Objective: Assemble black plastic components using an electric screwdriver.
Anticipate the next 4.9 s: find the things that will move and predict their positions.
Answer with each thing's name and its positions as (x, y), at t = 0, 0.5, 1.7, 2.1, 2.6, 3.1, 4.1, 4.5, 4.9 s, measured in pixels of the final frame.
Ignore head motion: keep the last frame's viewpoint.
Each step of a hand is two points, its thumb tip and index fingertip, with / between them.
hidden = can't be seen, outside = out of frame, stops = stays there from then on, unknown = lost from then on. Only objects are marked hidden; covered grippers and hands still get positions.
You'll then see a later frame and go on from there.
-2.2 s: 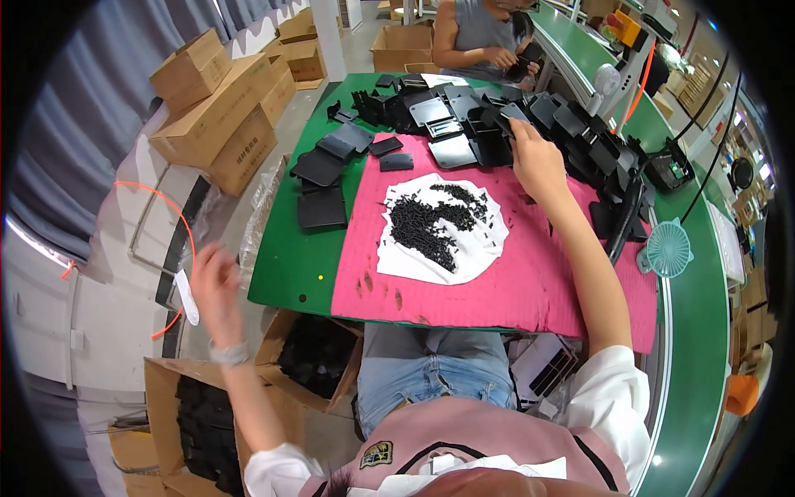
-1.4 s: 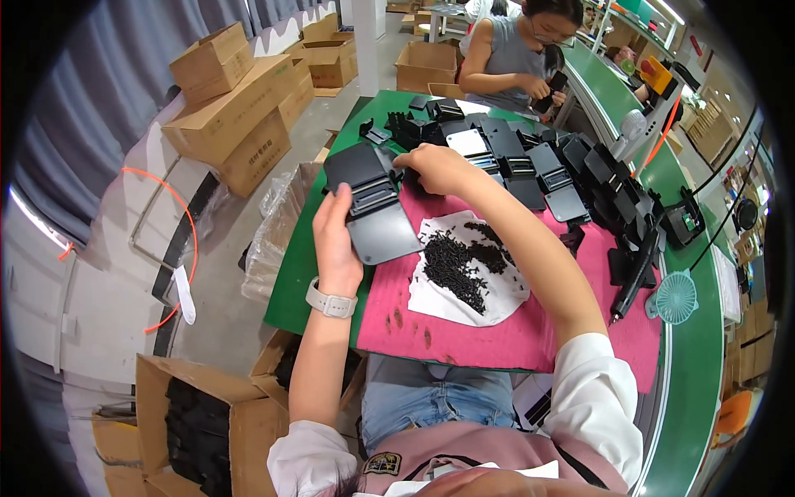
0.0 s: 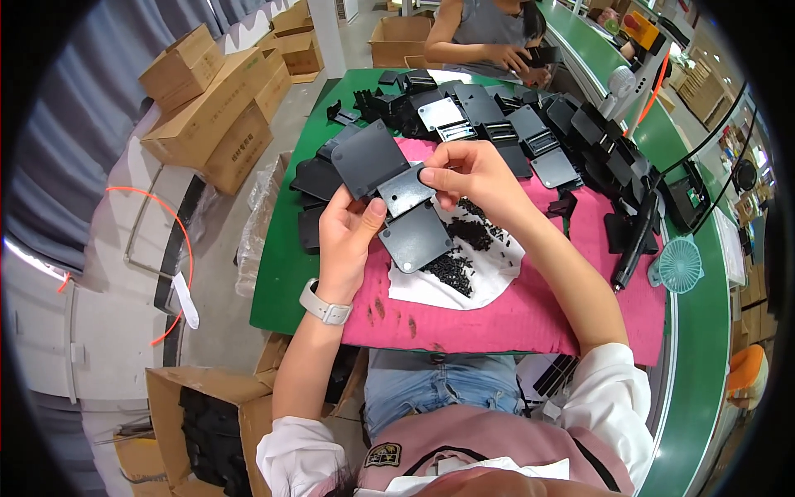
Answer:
black hinged plastic stand: (391, 195) (435, 223) (549, 278) (549, 278) (549, 278) (549, 278) (542, 279) (545, 276) (547, 283)
small black plastic cover plate: (405, 190) (442, 222) (562, 277) (562, 277) (562, 277) (562, 277) (553, 274) (556, 272) (559, 276)
black electric screwdriver: (637, 236) (637, 236) (635, 234) (674, 210) (675, 230) (671, 236) (669, 216) (668, 217) (697, 247)
left hand: (382, 199)/(377, 175) (428, 230)/(424, 207) (477, 225)/(477, 220) (537, 257)/(538, 259) (538, 275)/(540, 270) (538, 283)/(539, 264) (536, 274)/(517, 251) (532, 273)/(517, 250) (513, 255)/(501, 225)
right hand: (422, 174)/(430, 179) (462, 214)/(455, 202) (627, 228)/(637, 231) (666, 203)/(649, 180) (701, 233)/(683, 196) (692, 227)/(674, 198) (630, 222)/(625, 211) (618, 239)/(616, 221) (670, 261)/(657, 222)

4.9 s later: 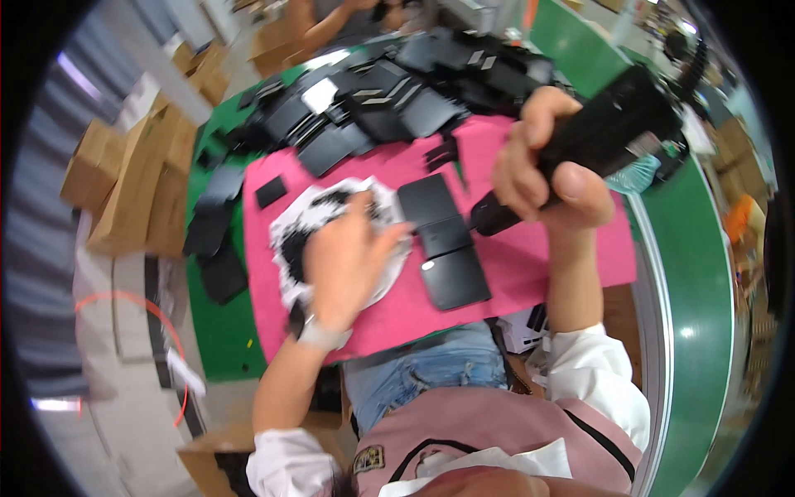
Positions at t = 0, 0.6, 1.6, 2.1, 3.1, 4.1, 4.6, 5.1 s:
black hinged plastic stand: (443, 241) (443, 241) (443, 241) (443, 241) (441, 245) (456, 238) (166, 410) hidden
black electric screwdriver: (581, 143) (555, 132) (584, 164) (513, 176) (462, 131) (542, 159) (528, 166) (540, 159)
left hand: (395, 230)/(371, 205) (312, 227)/(307, 223) (398, 263)/(397, 260) (413, 263)/(410, 255) (422, 235)/(405, 225) (453, 231)/(423, 205) (164, 431)/(158, 419) (199, 480)/(200, 476)
right hand: (558, 177)/(524, 127) (475, 195)/(466, 154) (562, 169)/(520, 128) (571, 157)/(515, 126) (408, 176)/(421, 150) (529, 148)/(531, 129) (514, 137)/(528, 102) (386, 127)/(379, 97)

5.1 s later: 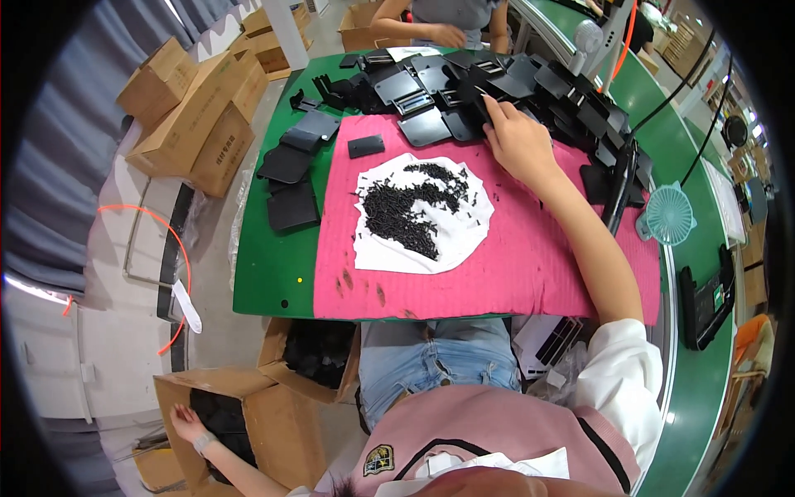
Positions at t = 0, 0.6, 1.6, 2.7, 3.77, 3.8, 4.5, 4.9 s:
black electric screwdriver: (620, 189) (620, 189) (620, 189) (612, 201) (632, 167) (633, 169) (607, 176) (608, 154)
black hinged plastic stand: (478, 99) (347, 164) (369, 180) (507, 231) stops
small black plastic cover plate: (366, 147) (361, 191) (380, 173) (511, 227) stops
left hand: (167, 409)/(170, 404) (325, 150)/(332, 139) (355, 166)/(356, 141) (401, 175)/(396, 174) (475, 203)/(476, 203) (480, 207)/(480, 206) (486, 235)/(486, 213) (481, 225)/(471, 205)
right hand: (489, 126)/(491, 99) (374, 222)/(350, 192) (396, 194)/(382, 172) (611, 187)/(627, 181) (695, 165)/(638, 99) (700, 178)/(650, 110) (670, 175)/(620, 123) (627, 162)/(583, 127)

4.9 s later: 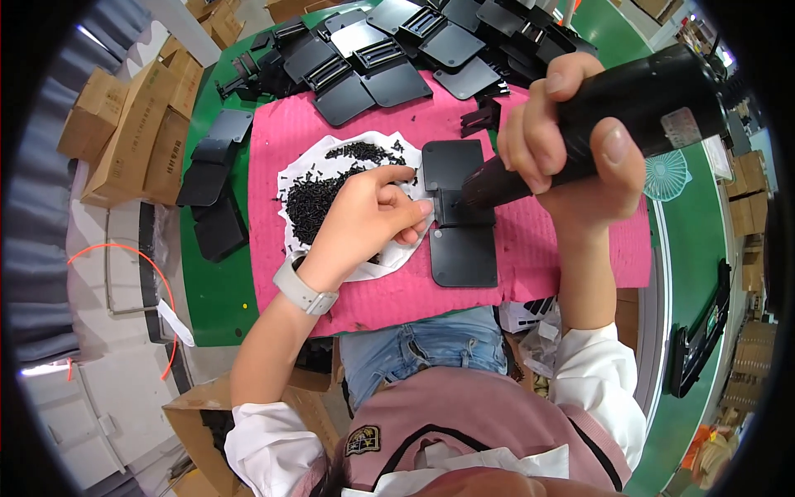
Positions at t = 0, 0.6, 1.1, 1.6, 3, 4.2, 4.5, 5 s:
black electric screwdriver: (596, 128) (540, 93) (548, 129) (606, 145) (621, 131) (605, 125) (608, 128) (608, 117)
left hand: (427, 209)/(417, 181) (439, 209)/(429, 202) (439, 209)/(432, 199) (441, 200)/(437, 174) (451, 231)/(441, 189) (449, 229)/(440, 191) stops
right hand: (627, 138)/(549, 77) (484, 151)/(473, 116) (464, 180)/(460, 130) (688, 140)/(639, 84) (620, 139)/(564, 94) (547, 138)/(524, 111) (546, 147)/(524, 126) (518, 166)/(515, 123)

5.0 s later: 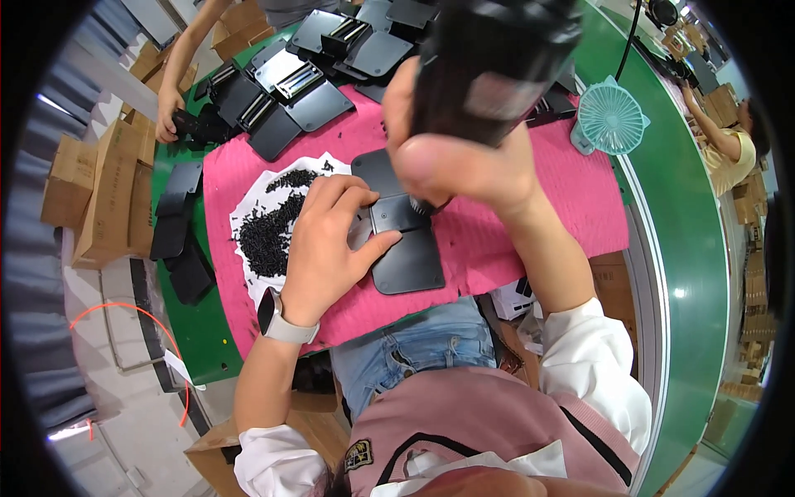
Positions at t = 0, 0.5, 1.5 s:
black electric screwdriver: (478, 81) (521, 100) (528, 92)
left hand: (385, 238)/(366, 204) (376, 245)/(437, 224) (173, 438)/(166, 448)
right hand: (385, 170)/(388, 123) (486, 127)/(469, 70) (348, 62)/(346, 14)

